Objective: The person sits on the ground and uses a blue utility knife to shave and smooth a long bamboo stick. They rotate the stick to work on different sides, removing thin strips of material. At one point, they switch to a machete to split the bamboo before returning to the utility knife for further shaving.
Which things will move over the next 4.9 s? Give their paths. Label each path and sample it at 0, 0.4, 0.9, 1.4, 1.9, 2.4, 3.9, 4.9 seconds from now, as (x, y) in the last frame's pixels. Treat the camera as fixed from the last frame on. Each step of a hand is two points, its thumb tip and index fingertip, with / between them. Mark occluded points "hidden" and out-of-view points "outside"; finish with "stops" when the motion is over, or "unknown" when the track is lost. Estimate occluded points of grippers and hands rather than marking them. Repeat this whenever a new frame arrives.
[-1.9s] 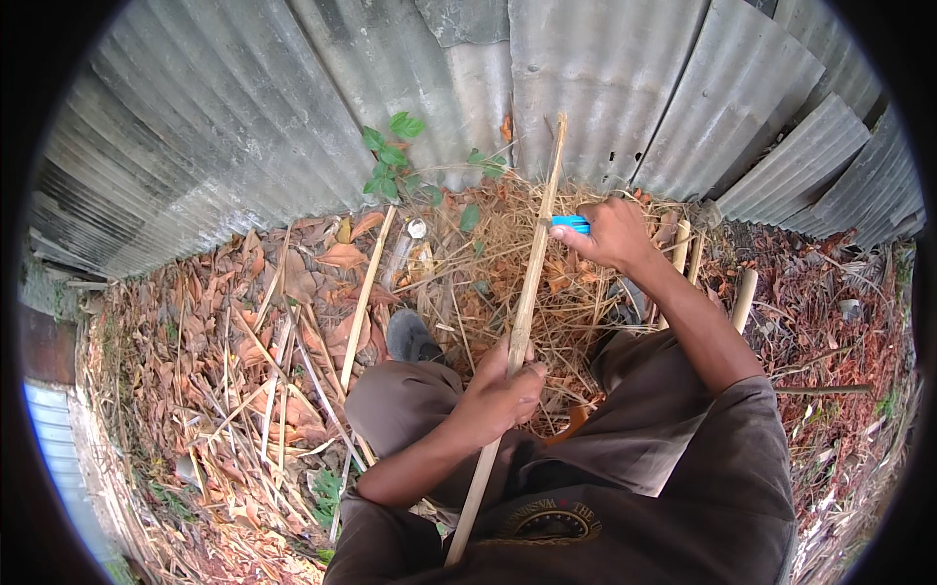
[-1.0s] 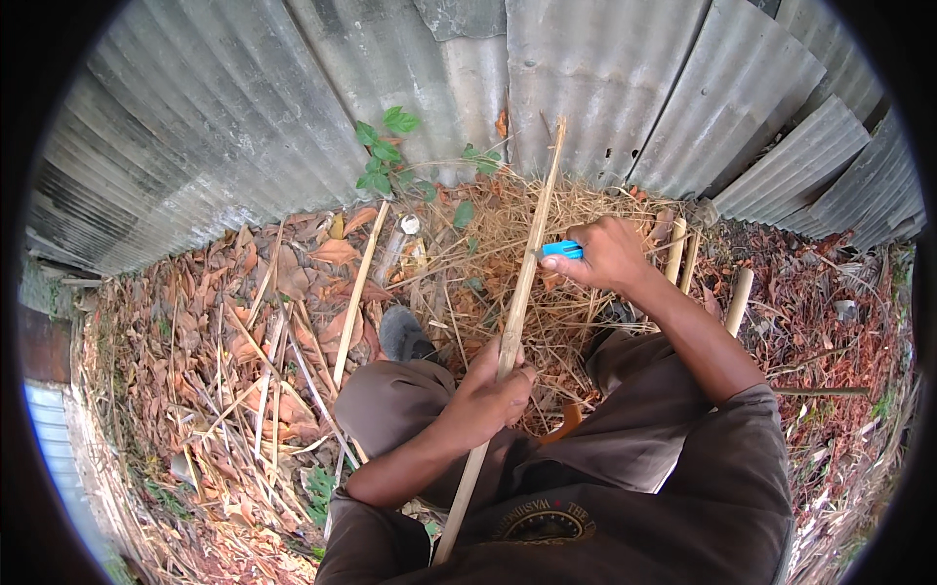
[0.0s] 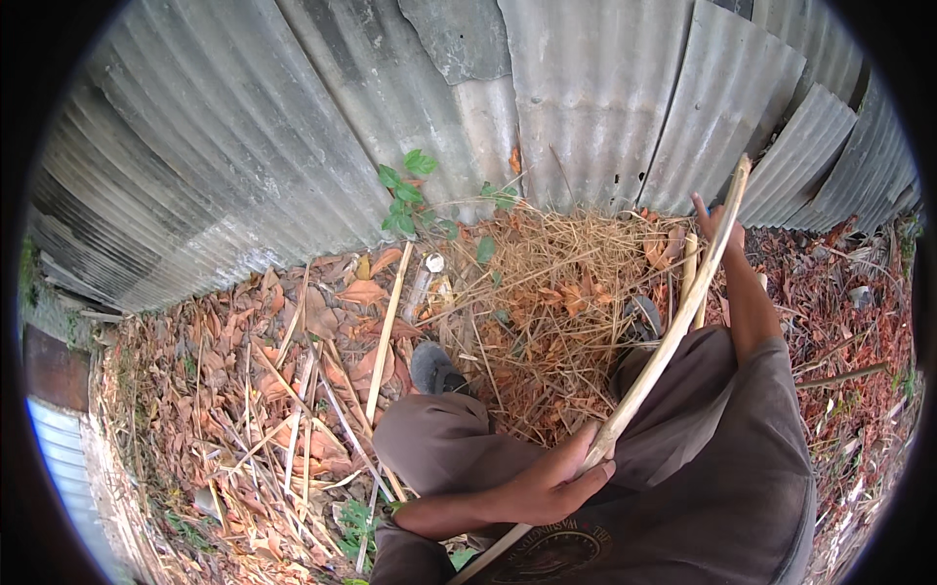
long pale bamboo strip: (611, 431) (520, 340) (519, 336) (537, 354) (540, 362) (552, 379) (521, 406) (465, 235)
blue utility knife: (610, 227) (608, 228) (555, 306) (576, 260) (583, 240) (601, 207) (654, 247) (576, 270)
left hand: (618, 472)/(619, 455) (526, 349)/(538, 351) (535, 351)/(537, 358) (553, 378)/(549, 374) (560, 395)/(554, 385) (568, 410)/(564, 396) (545, 431)/(539, 417) (472, 242)/(490, 234)
right hand: (689, 188)/(706, 214) (601, 233)/(624, 239) (541, 331)/(581, 300) (555, 273)/(596, 267) (562, 252)/(593, 247) (579, 218)/(607, 217) (643, 254)/(661, 262) (553, 285)/(573, 276)

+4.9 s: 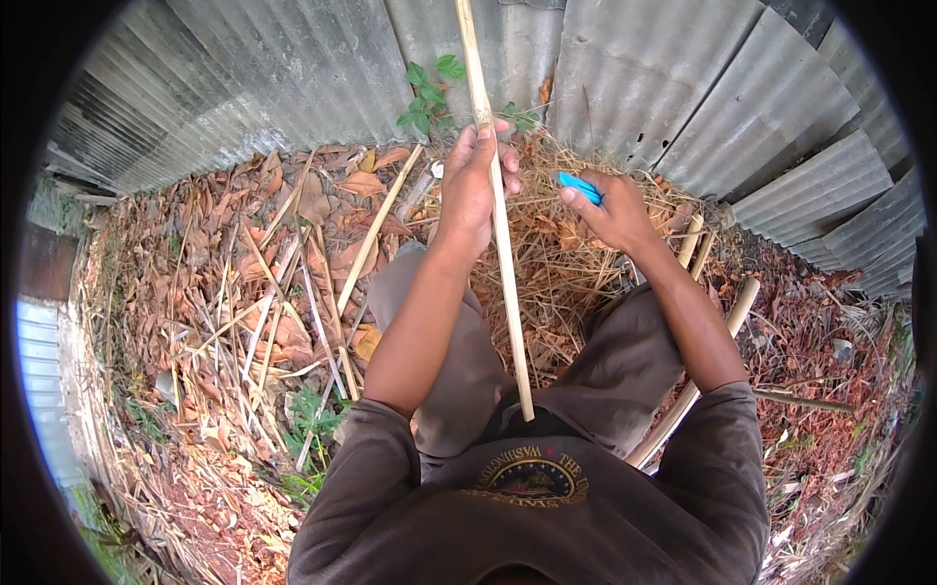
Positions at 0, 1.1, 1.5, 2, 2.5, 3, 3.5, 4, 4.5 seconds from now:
long pale bamboo strip: (483, 120) (362, 155) (372, 164) (405, 267) (523, 283) (541, 274) (536, 275) (524, 340) (490, 400)
blue utility knife: (583, 189) (569, 238) (651, 196) (674, 211) (597, 232) (577, 252) (595, 196) (642, 144) (623, 164)
left hand: (488, 127)/(507, 127) (354, 151)/(365, 140) (383, 158)/(396, 166) (418, 284)/(404, 259) (519, 298)/(521, 303) (543, 306)/(551, 287) (538, 311)/(547, 286) (523, 371)/(533, 342) (492, 422)/(502, 394)
right hand: (558, 194)/(577, 197) (555, 272)/(571, 269) (638, 211)/(644, 201) (677, 212)/(667, 191) (574, 247)/(603, 210) (556, 277)/(595, 250) (573, 204)/(612, 198) (621, 143)/(650, 159) (688, 158)/(695, 196)

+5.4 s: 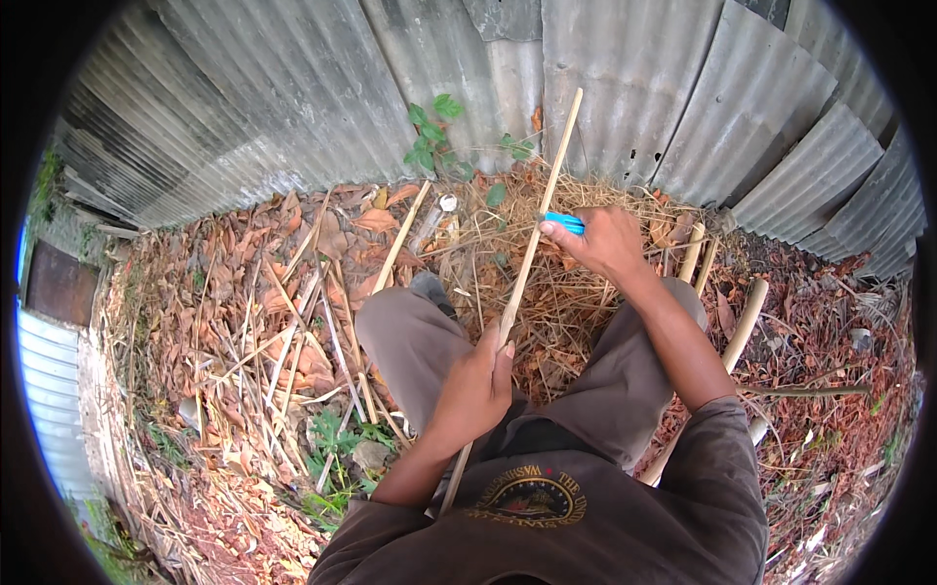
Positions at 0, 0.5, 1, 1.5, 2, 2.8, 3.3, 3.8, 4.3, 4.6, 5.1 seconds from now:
long pale bamboo strip: (507, 322) (492, 320) (476, 292) (482, 290) (501, 367) (492, 268) (494, 301) (511, 310) (538, 400) (500, 329) (502, 277)
blue utility knife: (567, 222) (540, 262) (526, 212) (542, 169) (635, 132) (531, 248) (544, 225) (583, 170) (620, 165) (638, 162) (537, 253)
left hand: (505, 351)/(506, 316) (496, 351)/(493, 316) (482, 323)/(476, 291) (487, 325)/(482, 294) (500, 399)/(500, 363) (495, 307)/(489, 270) (499, 335)/(487, 292) (510, 347)/(504, 308) (530, 430)/(533, 387) (497, 352)/(510, 330) (504, 313)/(510, 292)
right hand: (539, 234)/(584, 241) (516, 285)/(558, 262) (504, 235)/(548, 209) (522, 177)/(562, 171) (615, 126)/(645, 148) (511, 277)/(559, 253) (519, 241)/(564, 238) (556, 179)/(595, 180) (691, 123)/(694, 159) (622, 155)/(642, 183) (515, 279)/(557, 255)

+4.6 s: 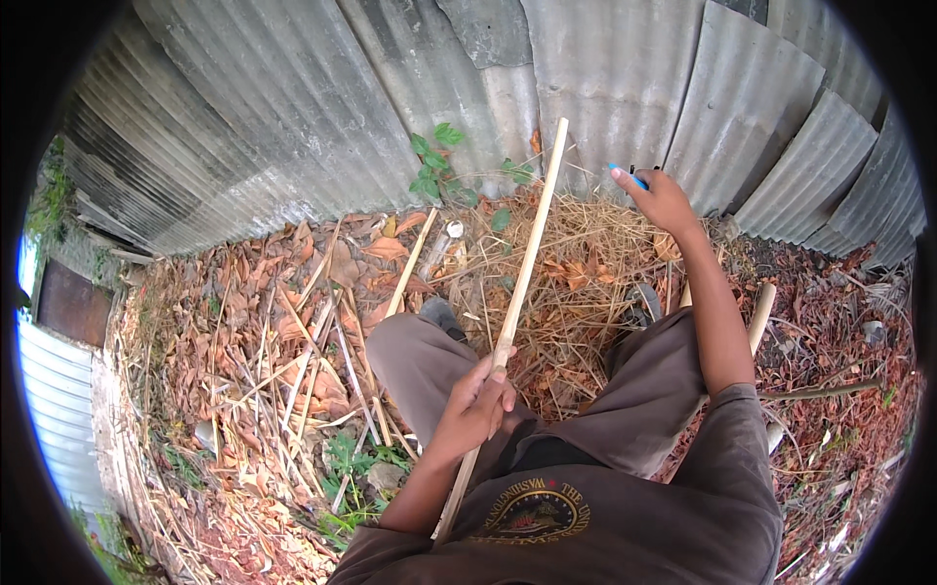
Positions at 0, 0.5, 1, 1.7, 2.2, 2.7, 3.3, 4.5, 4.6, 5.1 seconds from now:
long pale bamboo strip: (502, 351) (500, 300) (499, 311) (535, 365) (495, 335) (506, 318) (508, 320) (520, 353) (522, 317) (520, 308)
blue utility knife: (632, 178) (535, 276) (535, 277) (655, 151) (554, 249) (557, 225) (559, 214) (613, 203) (619, 202) (554, 276)
left hand: (499, 373)/(512, 352) (504, 336)/(510, 315) (505, 349)/(501, 319) (529, 394)/(544, 364) (499, 361)/(494, 322) (511, 354)/(499, 310) (513, 360)/(500, 312) (517, 378)/(532, 356) (512, 339)/(533, 331) (507, 325)/(521, 346)
right hand: (615, 173)/(638, 198) (514, 302)/(556, 277) (513, 299)/(554, 278) (633, 128)/(654, 168) (532, 268)/(577, 259) (526, 259)/(565, 247) (535, 233)/(572, 219) (656, 154)/(674, 198) (593, 200)/(631, 227) (531, 300)/(573, 280)

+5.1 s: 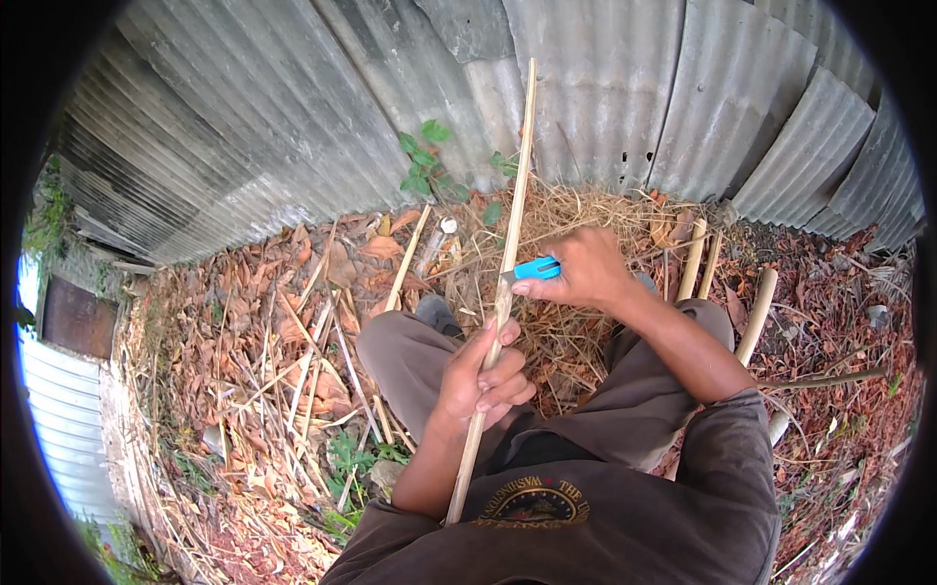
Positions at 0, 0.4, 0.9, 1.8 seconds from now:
long pale bamboo strip: (502, 303) (518, 319) (495, 308) (532, 345)
blue utility knife: (539, 269) (581, 170) (538, 251) (619, 139)
left hand: (489, 320)/(503, 341) (507, 335)/(520, 363) (491, 324)/(505, 346) (527, 360)/(533, 388)
right hand: (516, 294)/(560, 272) (547, 187)/(595, 204) (511, 274)/(556, 249) (595, 136)/(632, 156)

